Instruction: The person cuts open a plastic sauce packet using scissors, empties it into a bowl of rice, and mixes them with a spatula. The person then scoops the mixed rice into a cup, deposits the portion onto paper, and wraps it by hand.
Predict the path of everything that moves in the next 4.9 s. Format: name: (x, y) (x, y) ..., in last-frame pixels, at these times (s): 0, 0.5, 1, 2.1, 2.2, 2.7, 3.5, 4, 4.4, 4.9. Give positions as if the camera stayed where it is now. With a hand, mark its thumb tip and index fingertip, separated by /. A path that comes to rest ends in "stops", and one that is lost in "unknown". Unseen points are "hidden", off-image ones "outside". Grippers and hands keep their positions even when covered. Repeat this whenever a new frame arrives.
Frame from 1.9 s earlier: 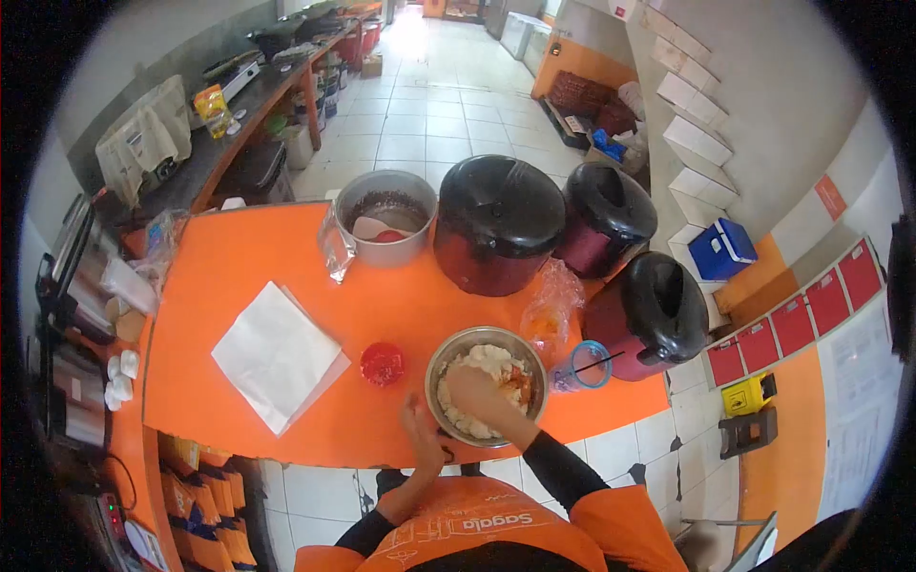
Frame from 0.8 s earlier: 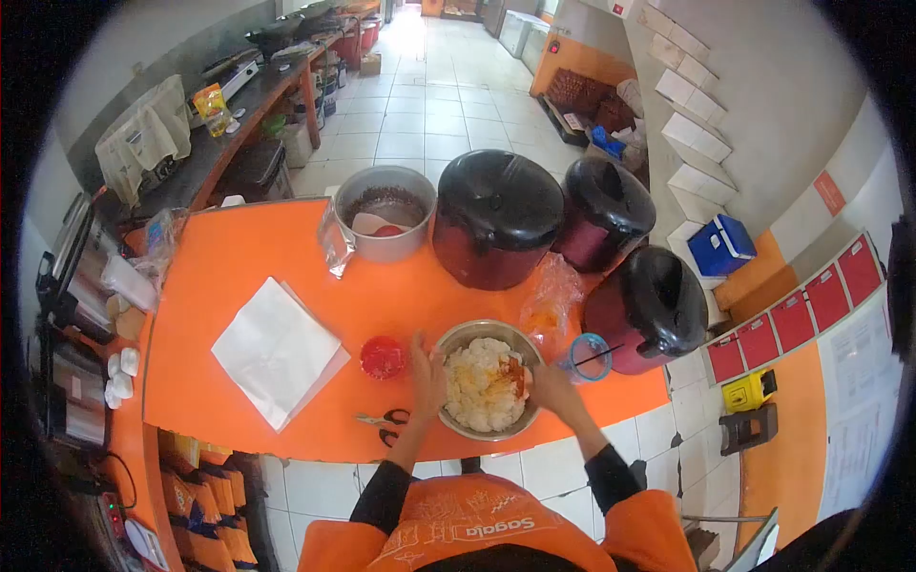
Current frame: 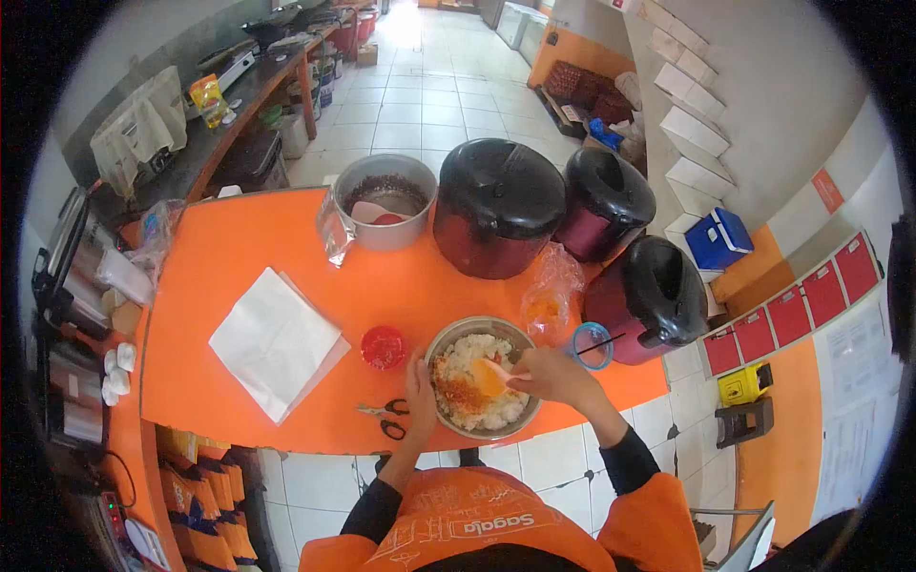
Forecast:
plastic rice spatula: (491, 376) (515, 382) (500, 387) (499, 364) (492, 383) (513, 357) (486, 378) (488, 388) (505, 375) (498, 387)
right hand: (500, 382)/(509, 377) (534, 388)/(537, 388) (518, 405)/(514, 396) (506, 396)/(507, 397) (507, 407)/(508, 408) (523, 362)/(529, 364) (506, 400)/(512, 402) (513, 409)/(519, 407) (524, 385)/(529, 381) (522, 392)/(530, 388)

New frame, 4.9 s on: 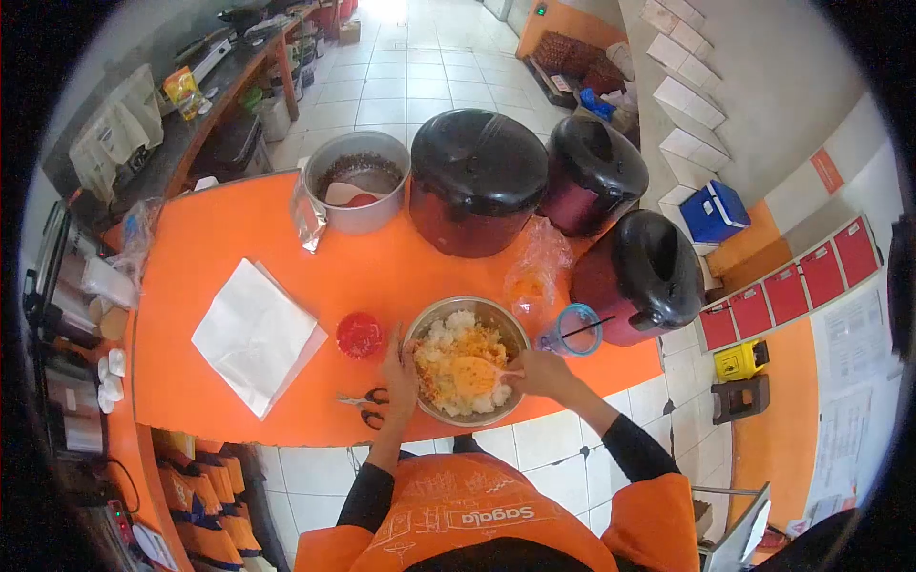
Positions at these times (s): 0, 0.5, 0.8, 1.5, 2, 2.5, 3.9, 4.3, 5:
plastic rice spatula: (479, 375) (455, 375) (508, 341) (461, 347) (516, 361) (458, 376) (440, 374) (440, 375) (459, 366)
left hand: (410, 342)/(400, 325) (404, 344)/(396, 330) (400, 353)/(393, 338) (395, 364)/(393, 350) (398, 367)/(376, 345) (411, 371)/(403, 347) (268, 361)/(248, 347) (250, 380)/(245, 364) (252, 405)/(247, 390)
right hand: (504, 380)/(513, 375) (477, 382)/(487, 377) (525, 354)/(536, 354) (470, 384)/(474, 385) (530, 365)/(541, 359) (447, 416)/(451, 415) (452, 399)/(456, 391) (453, 400)/(461, 393) (468, 367)/(474, 360)

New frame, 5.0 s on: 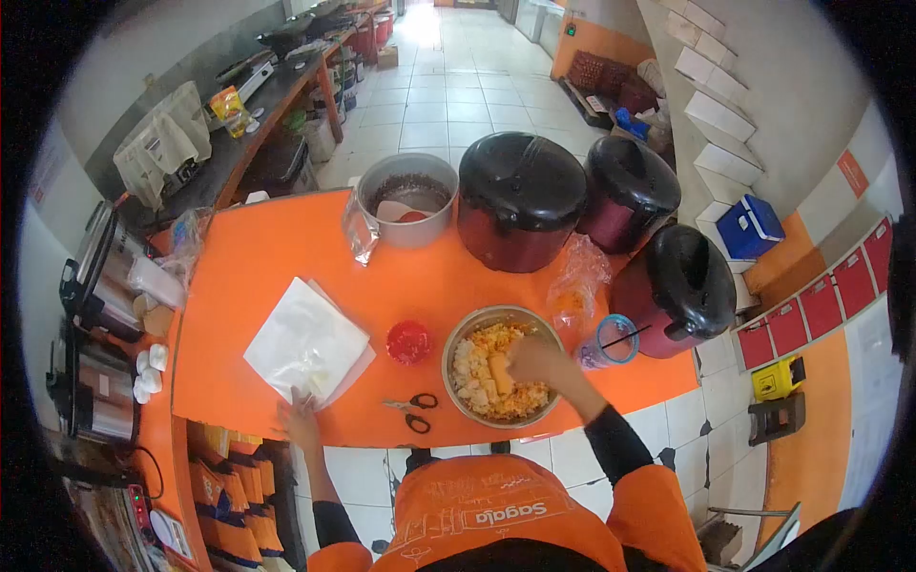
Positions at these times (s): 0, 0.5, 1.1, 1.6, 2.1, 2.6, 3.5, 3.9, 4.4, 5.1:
plastic rice spatula: (502, 370) (548, 328) (508, 320) (498, 385) (500, 373) (517, 384) (504, 366) (480, 392) (493, 387) (466, 377)
left hand: (296, 405)/(292, 390) (435, 394)/(413, 374) (447, 368)/(423, 348) (443, 383)/(424, 361) (455, 400)/(437, 387) (470, 413)/(468, 409) (478, 410)/(469, 401) (472, 418)/(464, 410) stops
right hand: (511, 371)/(517, 366) (555, 336)/(568, 334) (520, 317)/(528, 308) (512, 427)/(511, 420) (506, 390)/(514, 387) (527, 385)/(537, 383) (522, 366)/(533, 356) (479, 418)/(482, 414) (484, 421)/(489, 419) (482, 395)/(487, 389)

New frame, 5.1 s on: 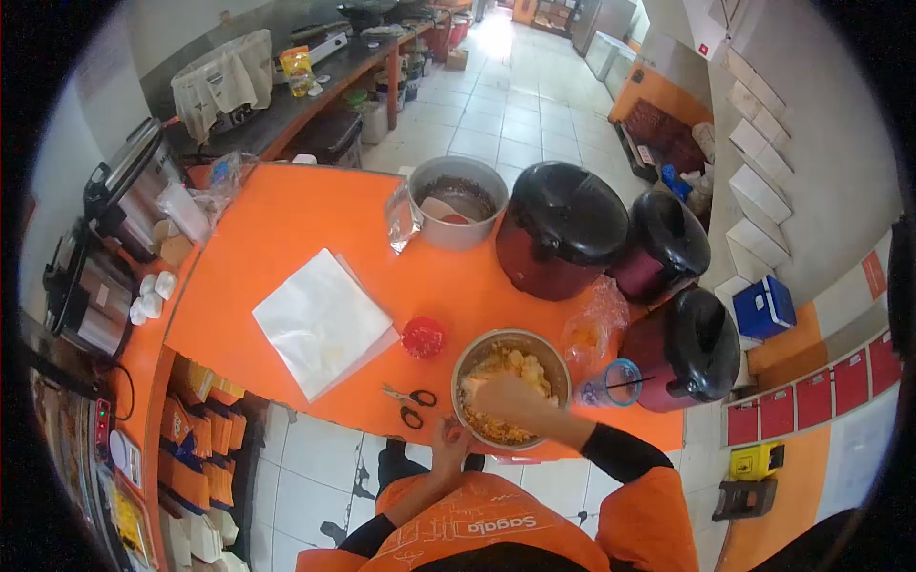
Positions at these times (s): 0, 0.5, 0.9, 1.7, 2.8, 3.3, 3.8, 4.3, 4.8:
plastic rice spatula: (475, 383) (517, 378) (497, 390) (565, 391) (548, 375) (504, 403) (500, 386) (502, 379) (521, 379)
left hand: (469, 431)/(461, 421) (471, 430)/(462, 419) (482, 428)/(473, 419) (466, 409)/(456, 389) (468, 416)/(462, 397) (470, 416)/(463, 395) (463, 413)/(455, 390) stops
right hand: (486, 405)/(491, 399) (528, 389)/(530, 384) (501, 392)/(507, 383) (575, 392)/(583, 393) (569, 378)/(579, 380) (490, 430)/(492, 431) (515, 398)/(524, 400) (522, 381)/(534, 382) (538, 372)/(549, 378)

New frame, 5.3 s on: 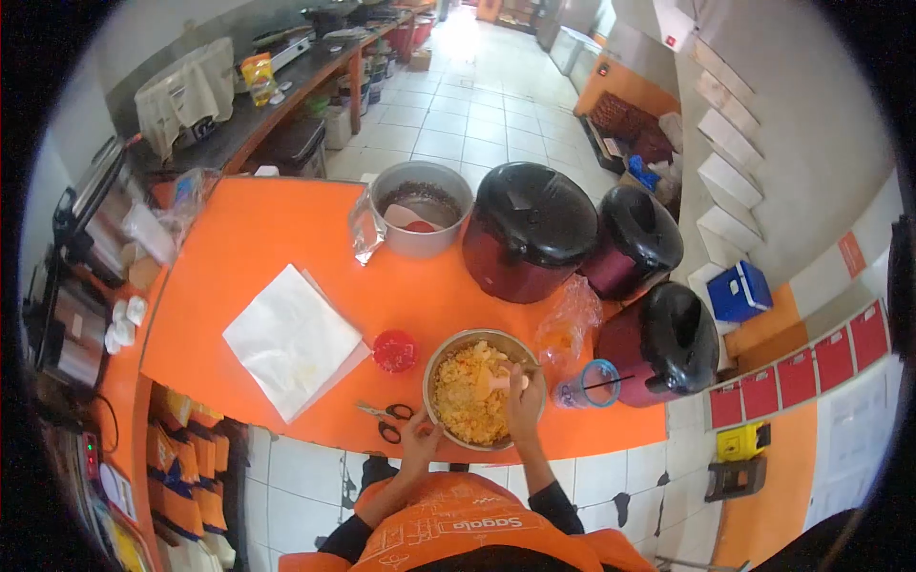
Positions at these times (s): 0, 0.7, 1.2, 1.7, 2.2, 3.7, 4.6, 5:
plastic rice spatula: (491, 382) (507, 396) (519, 410) (502, 428) (528, 381) (475, 392) (475, 413) (491, 396)
left hand: (440, 423)/(432, 400) (424, 409)/(409, 390) (464, 450)/(447, 435) (447, 438)/(436, 424) (437, 430)/(419, 403) (436, 428)/(422, 400) stops
right hand: (511, 367)/(506, 367) (551, 381)/(545, 400) (554, 400)/(544, 424) (524, 401)/(526, 423) (565, 340)/(552, 367) (519, 373)/(511, 396) (505, 387)/(501, 406) (534, 353)/(530, 366)

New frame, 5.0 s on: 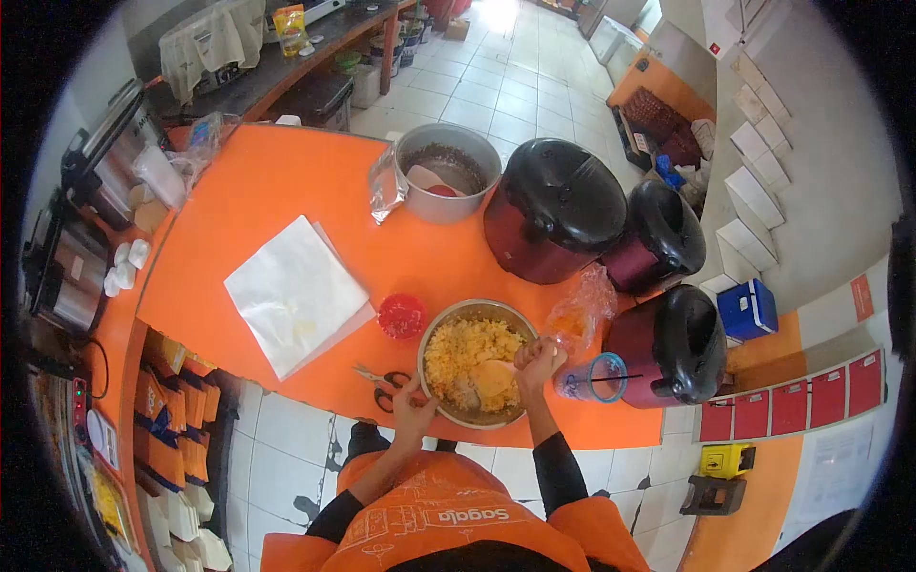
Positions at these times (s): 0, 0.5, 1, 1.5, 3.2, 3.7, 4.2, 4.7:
plastic rice spatula: (497, 376) (484, 377) (471, 389) (465, 390) (471, 360) (523, 359) (470, 373) (486, 372)
right hand: (547, 337)/(541, 350) (510, 390)/(500, 396) (437, 404)/(442, 414) (499, 382)/(491, 397) (467, 361)/(465, 362) (526, 354)/(514, 373) (459, 375)/(453, 386) (496, 370)/(489, 378)

